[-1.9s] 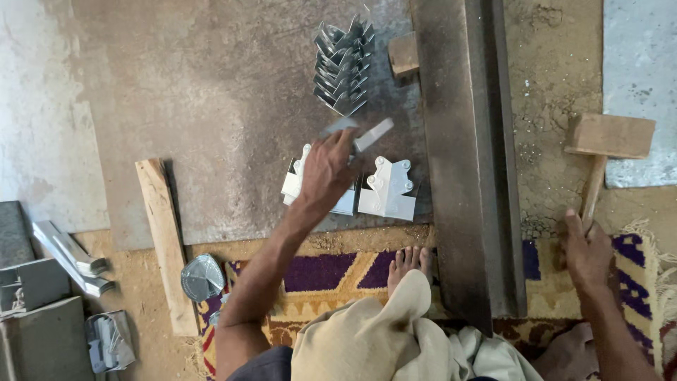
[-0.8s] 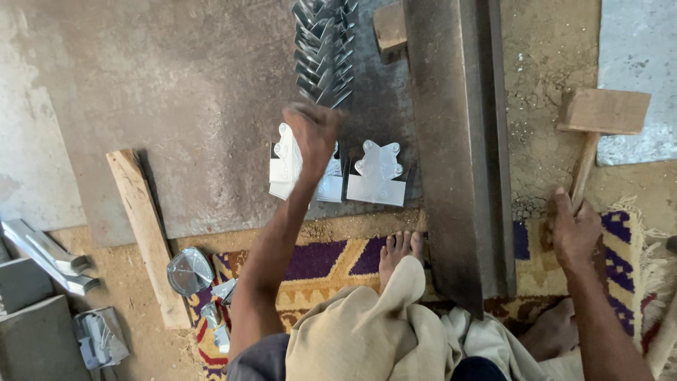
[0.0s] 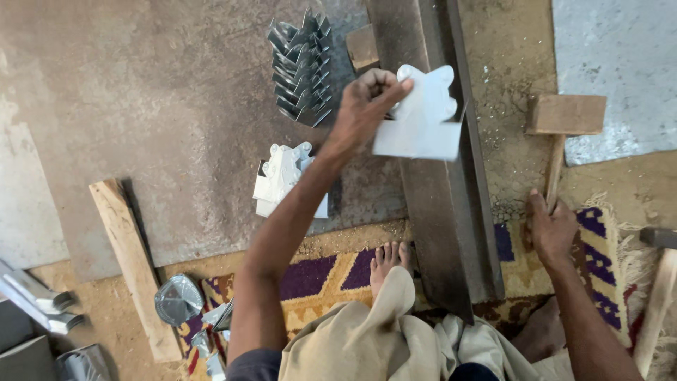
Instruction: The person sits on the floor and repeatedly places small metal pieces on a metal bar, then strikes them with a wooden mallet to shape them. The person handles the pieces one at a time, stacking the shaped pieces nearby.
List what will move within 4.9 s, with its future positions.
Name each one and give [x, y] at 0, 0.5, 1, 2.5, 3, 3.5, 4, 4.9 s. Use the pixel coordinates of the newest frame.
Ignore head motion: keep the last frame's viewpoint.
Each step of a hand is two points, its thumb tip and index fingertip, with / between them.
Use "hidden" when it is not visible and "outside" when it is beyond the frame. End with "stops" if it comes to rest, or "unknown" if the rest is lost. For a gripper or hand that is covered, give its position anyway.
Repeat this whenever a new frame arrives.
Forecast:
wooden mallet: [564, 127] [565, 124] [565, 124] [599, 92] [638, 57] [510, 47] [545, 75] [644, 58]
scalloped sheet-metal corner piece: [421, 116] [440, 102] [436, 107] [431, 88] [433, 91] [433, 94] [430, 104] [426, 89]
left hand: [405, 90]/[399, 93] [413, 65]/[403, 74] [409, 56]/[393, 67] [402, 46]/[387, 55] [404, 46]/[384, 50] [405, 51]/[379, 52] [404, 61]/[386, 60] [419, 86]/[413, 97]
right hand: [534, 192]/[532, 210] [553, 182]/[563, 195] [439, 47]/[460, 26] [585, 163]/[558, 187] [549, 168]/[520, 189] [524, 143]/[509, 175] [507, 173]/[506, 196] [610, 184]/[567, 207]

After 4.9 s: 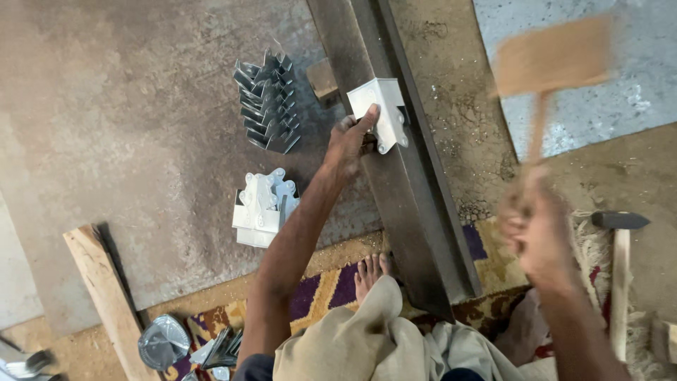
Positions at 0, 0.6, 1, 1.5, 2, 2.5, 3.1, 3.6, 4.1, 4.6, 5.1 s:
wooden mallet: [550, 70] [584, 37] [571, 67] [506, 124] [508, 131] [509, 133] [502, 133] [511, 132] stops
scalloped sheet-metal corner piece: [382, 111] [385, 110] [385, 111] [382, 146] [269, 161] [272, 154] [277, 137] stops
scalloped sheet-metal corner piece: [256, 205] [256, 205] [256, 205] [256, 205] [256, 205] [256, 205] [263, 204] [320, 160] [396, 118] [400, 117] [397, 137]
left hand: [376, 109]/[373, 119] [375, 111]/[373, 124] [375, 109]/[376, 124] [377, 167]/[371, 145] [273, 165]/[279, 150] [285, 157]/[250, 143] [289, 226]/[235, 193] [348, 192]/[291, 146] [383, 128]/[365, 127] [364, 84]/[360, 98] [367, 99]/[366, 111]
right hand: [545, 177]/[516, 202] [511, 160]/[487, 177] [507, 170]/[487, 193] [499, 178]/[497, 202] [491, 188]/[494, 206] [492, 190]/[493, 207] [491, 192]/[493, 208] [491, 192]/[495, 208] [489, 193]/[492, 207] [506, 149]/[514, 157] [394, 89]/[414, 87]

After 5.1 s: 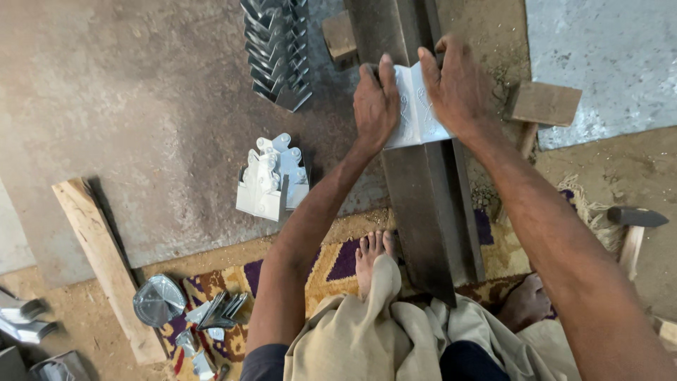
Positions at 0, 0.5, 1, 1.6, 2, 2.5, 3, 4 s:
wooden mallet: [542, 110] [542, 110] [542, 110] [542, 110] [542, 110] [535, 114] [544, 110] [457, 92]
scalloped sheet-metal corner piece: [416, 108] [417, 100] [413, 86] [420, 98] [427, 94] [431, 99] [423, 92] [418, 92]
left hand: [388, 62]/[384, 76] [388, 63]/[389, 81] [390, 72]/[374, 78] [387, 63]/[362, 60] [394, 57]/[366, 56] [416, 78]/[373, 64] [383, 45]/[371, 52] [378, 50]/[357, 49]
right hand: [421, 52]/[442, 52] [420, 52]/[431, 58] [426, 64]/[419, 50] [419, 57]/[419, 38] [420, 57]/[430, 33] [504, 175]/[518, 188] [516, 165]/[508, 188] [486, 179]/[472, 200]

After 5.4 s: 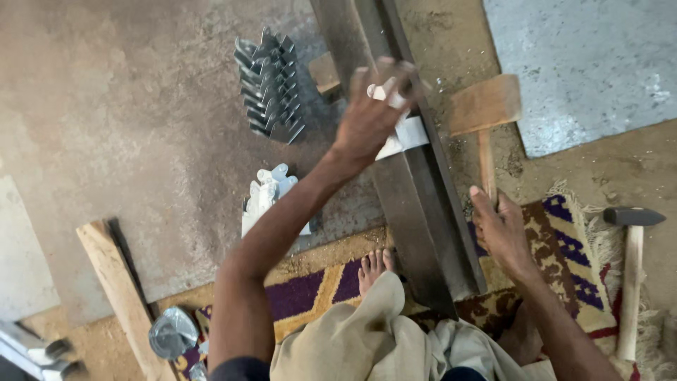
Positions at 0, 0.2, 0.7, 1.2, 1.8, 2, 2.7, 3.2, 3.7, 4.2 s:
wooden mallet: [483, 116] [485, 111] [525, 82] [538, 61] [415, 74] [460, 73] [511, 123] [513, 124] [511, 124] [503, 126]
scalloped sheet-metal corner piece: [400, 123] [400, 113] [382, 102] [385, 103] [381, 103] [377, 102] [271, 148] [275, 139] stops
scalloped sheet-metal corner piece: [260, 206] [260, 206] [260, 206] [260, 206] [260, 206] [260, 206] [260, 206] [260, 206] [260, 206] [261, 221]
left hand: [383, 122]/[408, 92] [414, 150]/[436, 117] [383, 94]/[379, 101] [377, 103]/[376, 116] [375, 101]/[375, 113] [379, 98]/[378, 105] [275, 158]/[280, 137] [282, 139]/[255, 137] [293, 209]/[235, 180] [287, 247]/[231, 209]
right hand: [474, 194]/[473, 202] [475, 189]/[479, 207] [526, 183]/[503, 202] [493, 186]/[477, 213] [455, 145]/[450, 169] [472, 156]/[468, 181] [493, 185]/[498, 202] stops

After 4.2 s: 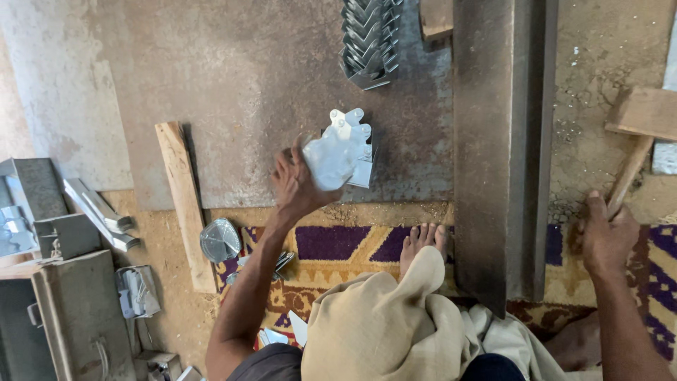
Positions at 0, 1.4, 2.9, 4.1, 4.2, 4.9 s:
wooden mallet: [646, 125] [655, 127] [659, 126] [667, 120] stops
scalloped sheet-metal corner piece: [329, 162] [352, 152] [520, 86] [516, 86] [518, 88] [518, 70]
left hand: [343, 194]/[299, 142] [353, 178]/[349, 150] [498, 28]/[482, 48] [498, 34]/[464, 41] [515, 47]/[467, 42] [486, 18]/[466, 29]
right hand: [594, 194]/[588, 211] [595, 195]/[589, 212] [601, 195]/[600, 213] [535, 36]/[544, 18] [558, 50]/[569, 40] [623, 179]/[605, 197]

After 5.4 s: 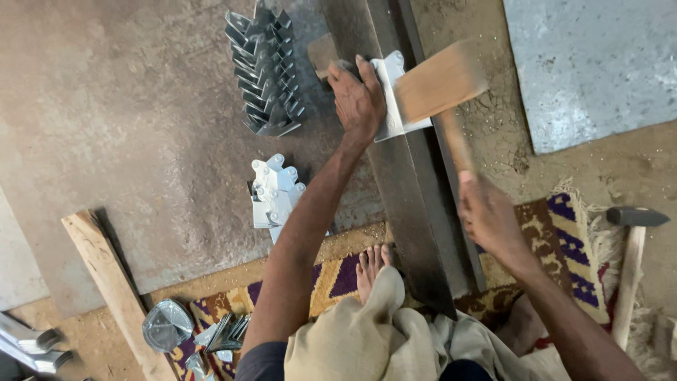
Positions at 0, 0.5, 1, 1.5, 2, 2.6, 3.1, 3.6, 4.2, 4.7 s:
wooden mallet: [442, 95] [612, 49] [461, 48] [484, 74] [507, 98] [643, 155] [626, 12] [441, 93] [505, 92] [522, 114]
scalloped sheet-metal corner piece: [395, 99] [400, 100] [399, 98] [395, 98] [402, 100] [390, 92] [393, 90] [389, 90] [382, 91] [274, 173]
left hand: [365, 61]/[335, 61] [365, 59]/[342, 65] [368, 61]/[343, 61] [362, 56]/[348, 59] [414, 142]/[435, 102] [378, 86]/[378, 102] [381, 85]/[380, 103] [380, 85]/[380, 101] [393, 99]/[383, 93] [289, 161]/[290, 141]
right hand: [475, 188]/[467, 203] [507, 169]/[492, 182] [479, 155]/[474, 182] [467, 171]/[469, 183] [485, 182]/[486, 194] [623, 167]/[567, 185] [515, 144]/[491, 161] [489, 168]/[471, 198] [506, 172]/[495, 196] [502, 179]/[504, 196]

